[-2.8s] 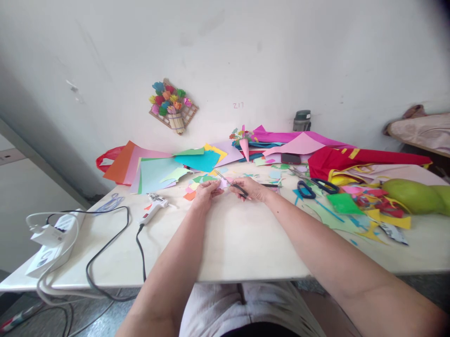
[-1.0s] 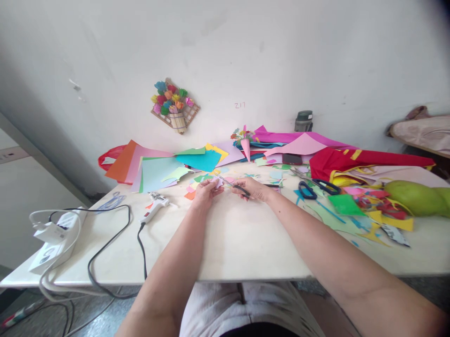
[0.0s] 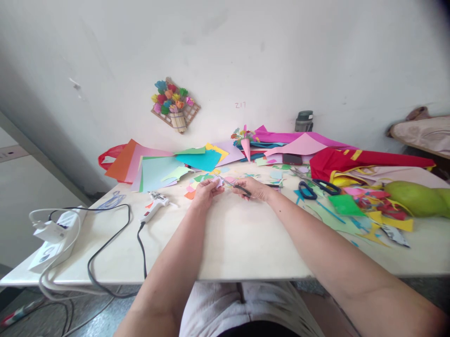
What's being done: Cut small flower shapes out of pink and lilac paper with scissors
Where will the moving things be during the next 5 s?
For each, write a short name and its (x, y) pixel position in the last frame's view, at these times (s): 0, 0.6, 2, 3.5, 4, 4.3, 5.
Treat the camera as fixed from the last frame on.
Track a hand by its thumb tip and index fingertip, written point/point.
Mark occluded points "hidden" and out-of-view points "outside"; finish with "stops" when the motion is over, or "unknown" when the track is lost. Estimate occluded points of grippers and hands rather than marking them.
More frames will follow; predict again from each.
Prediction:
small lilac paper piece: (220, 183) (222, 185) (224, 184) (224, 185) (224, 185) (226, 186) (228, 191)
left hand: (221, 178)/(217, 183) (222, 179)/(218, 184) (224, 180)/(220, 184) (225, 180)/(221, 184) (223, 180)/(218, 184) (227, 184)/(221, 186) (232, 192)/(226, 192)
right hand: (229, 191)/(235, 192) (229, 189)/(238, 192) (227, 189)/(231, 192) (227, 190)/(230, 192) (228, 189)/(232, 192) (230, 191)/(237, 192) (233, 191)/(230, 181)

